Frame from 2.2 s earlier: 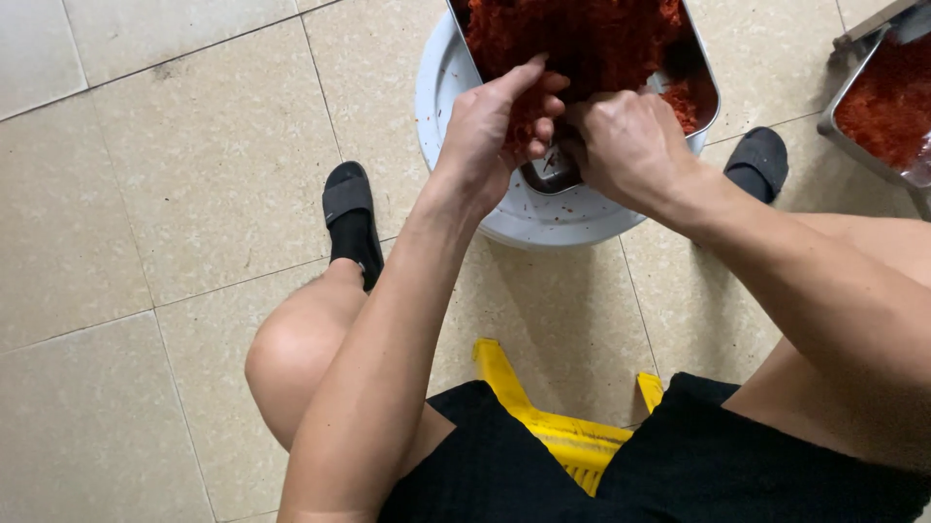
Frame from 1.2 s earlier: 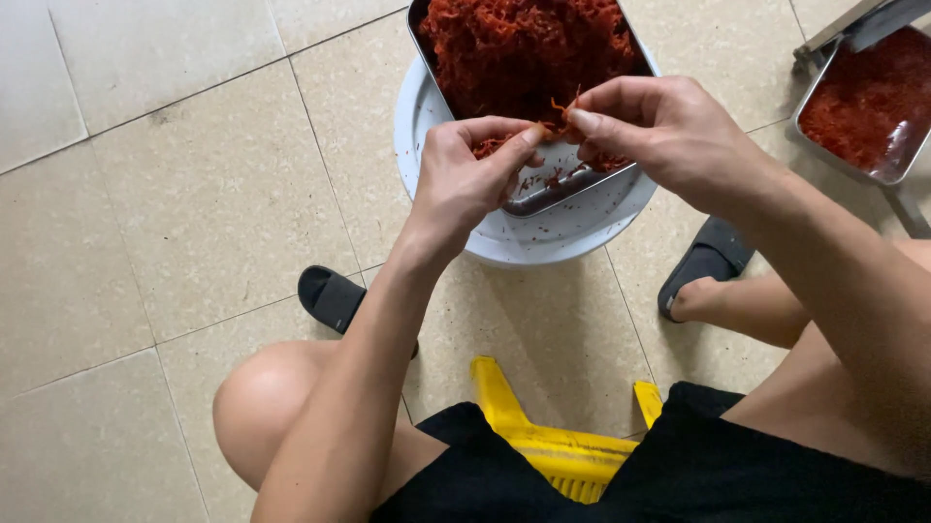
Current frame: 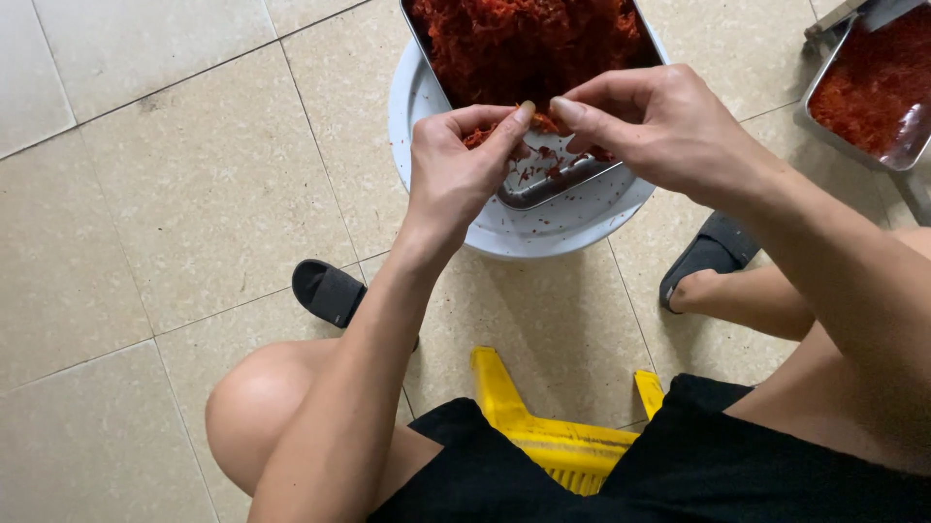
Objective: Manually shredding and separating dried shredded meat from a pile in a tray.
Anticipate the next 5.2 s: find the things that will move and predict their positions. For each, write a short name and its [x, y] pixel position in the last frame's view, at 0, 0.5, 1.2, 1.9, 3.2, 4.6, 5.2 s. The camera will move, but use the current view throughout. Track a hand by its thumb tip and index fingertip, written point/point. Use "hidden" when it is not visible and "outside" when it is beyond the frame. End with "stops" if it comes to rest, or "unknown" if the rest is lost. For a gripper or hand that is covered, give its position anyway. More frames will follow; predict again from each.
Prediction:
clump of red dried shredded meat: [512, 131] [500, 133] [503, 135] [502, 153] [511, 123] [526, 133] [521, 128]
left hand: [528, 110]/[532, 116] [518, 110]/[522, 124] [531, 113]/[532, 125] [487, 85]/[536, 104] [519, 88]/[525, 128] [540, 100]/[554, 99] [546, 105]/[558, 101]
right hand: [565, 117]/[556, 109] [577, 106]/[578, 105] [559, 129]/[553, 133] [556, 130]/[565, 121] [566, 106]/[555, 82] [573, 83]/[565, 92] [573, 79]/[567, 85]

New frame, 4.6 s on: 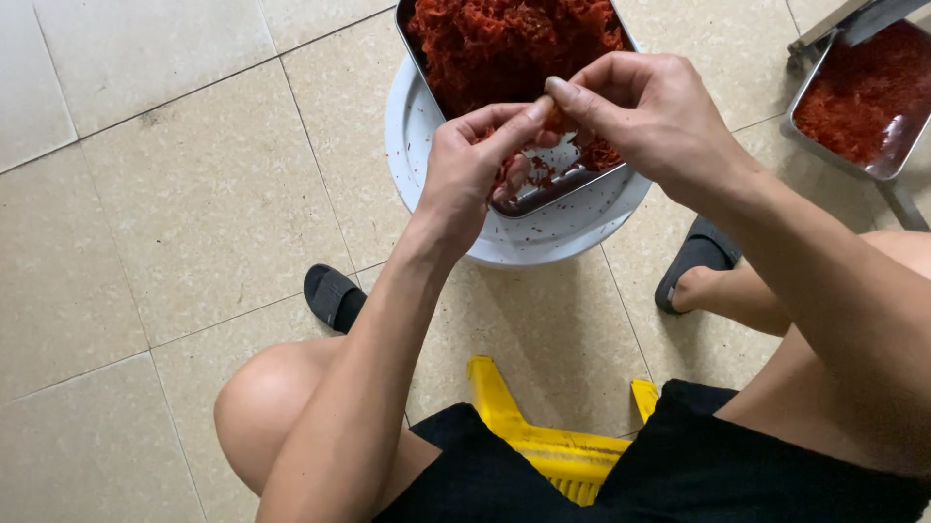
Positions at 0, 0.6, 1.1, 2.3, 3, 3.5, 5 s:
clump of red dried shredded meat: [521, 142] [516, 138] [491, 124] [504, 129] [519, 140] [515, 129] [511, 120]
left hand: [533, 111]/[547, 111] [540, 116]/[552, 112] [511, 106]/[521, 106] [522, 101]/[541, 97] [516, 94]/[537, 74] [528, 109]/[544, 98] [533, 104]/[540, 89]
right hand: [565, 95]/[558, 104] [565, 91]/[559, 97] [604, 46]/[590, 67] [550, 121]/[543, 111] [545, 124]/[538, 115] [570, 93]/[561, 85] [572, 79]/[553, 80]

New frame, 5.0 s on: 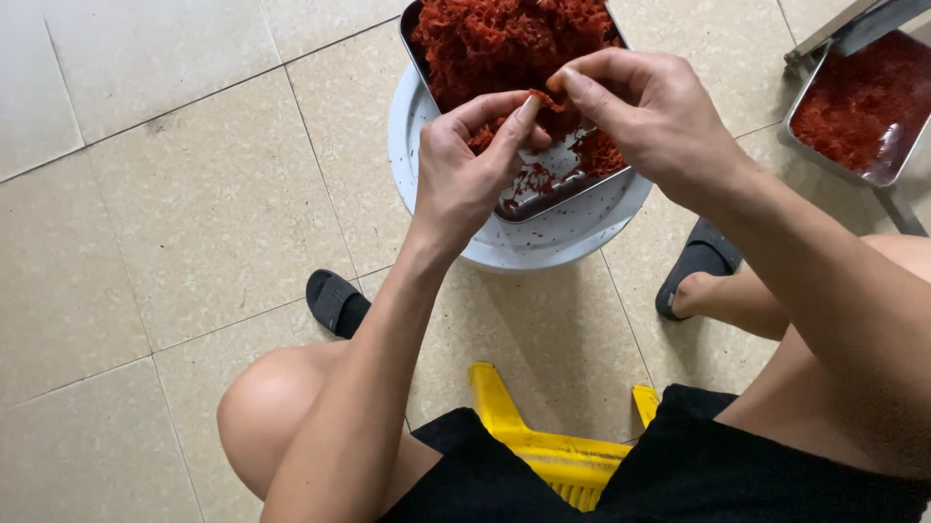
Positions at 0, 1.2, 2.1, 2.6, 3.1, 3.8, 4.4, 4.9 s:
clump of red dried shredded meat: [511, 125] [491, 128] [497, 126] [506, 135] [501, 133] [509, 130] [494, 226] [487, 195]
left hand: [532, 109]/[539, 95] [519, 112]/[527, 107] [512, 100]/[528, 108] [539, 126]/[546, 115] [532, 115]/[540, 104] [537, 123]/[546, 107] [515, 217]/[528, 213] [504, 186]/[514, 181]
right hand: [570, 84]/[553, 86] [579, 59]/[571, 63] [551, 103]/[545, 113] [551, 100]/[546, 114] [549, 106]/[537, 116] [566, 85]/[552, 93] [533, 181]/[528, 194] [513, 164]/[515, 173]

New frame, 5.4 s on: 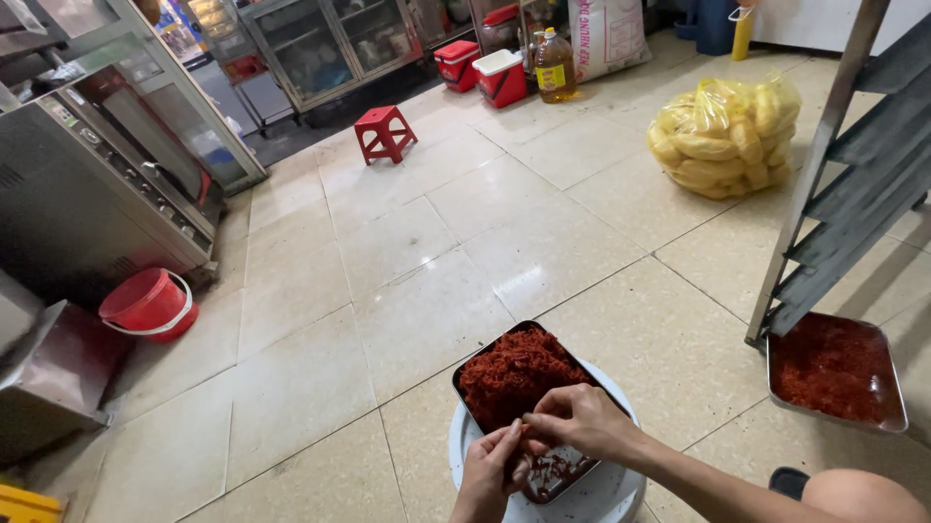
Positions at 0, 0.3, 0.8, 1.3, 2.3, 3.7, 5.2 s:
clump of red dried shredded meat: [516, 447] [519, 437] [519, 429] [521, 413] [516, 395] [514, 397] [507, 404]
left hand: [516, 424]/[533, 435] [520, 410]/[533, 422] [524, 399]/[537, 413] [521, 394]/[527, 400] [528, 385]/[536, 379] [525, 387]/[530, 380] [525, 388]/[526, 385]
right hand: [532, 418]/[538, 420] [536, 411]/[541, 409] [539, 408]/[550, 409] [534, 396]/[543, 396] [541, 371]/[542, 380] [546, 385]/[545, 374] [545, 370]/[547, 367]

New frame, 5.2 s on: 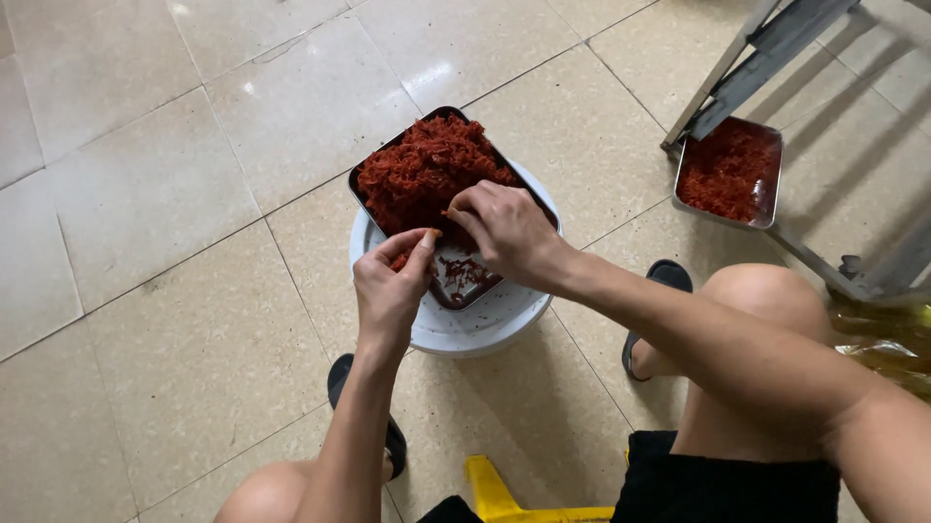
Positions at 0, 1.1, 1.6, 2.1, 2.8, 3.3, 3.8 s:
clump of red dried shredded meat: [412, 256] [429, 256] [441, 269] [431, 271] [425, 259] [433, 258] [431, 267]
left hand: [432, 236]/[434, 233] [437, 247]/[441, 239] [459, 278]/[451, 281] [438, 273]/[445, 268] [443, 243]/[448, 235] [442, 245]/[449, 236] [444, 256]/[450, 250]
right hand: [457, 214]/[458, 210] [461, 228]/[463, 229] [478, 260]/[471, 253] [478, 255]/[471, 250] [462, 250]/[461, 237] [462, 249]/[462, 238] [481, 245]/[478, 235]

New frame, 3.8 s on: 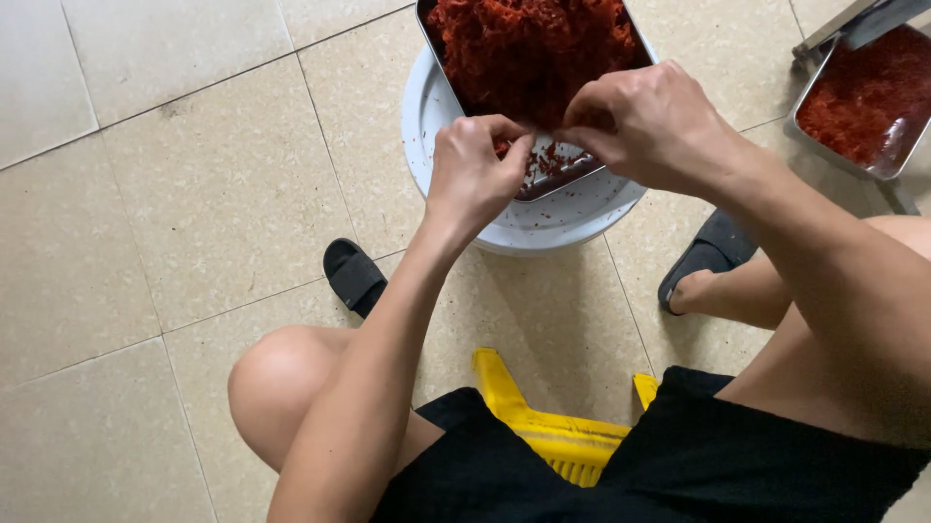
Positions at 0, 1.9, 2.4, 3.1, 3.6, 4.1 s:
clump of red dried shredded meat: [503, 147] [501, 245] [501, 199] [541, 88] [606, 52] [571, 88]
left hand: [523, 134]/[531, 128] [486, 206]/[527, 217] [485, 160]/[529, 176] [535, 23]/[582, 51] outside [573, 32]/[612, 38]

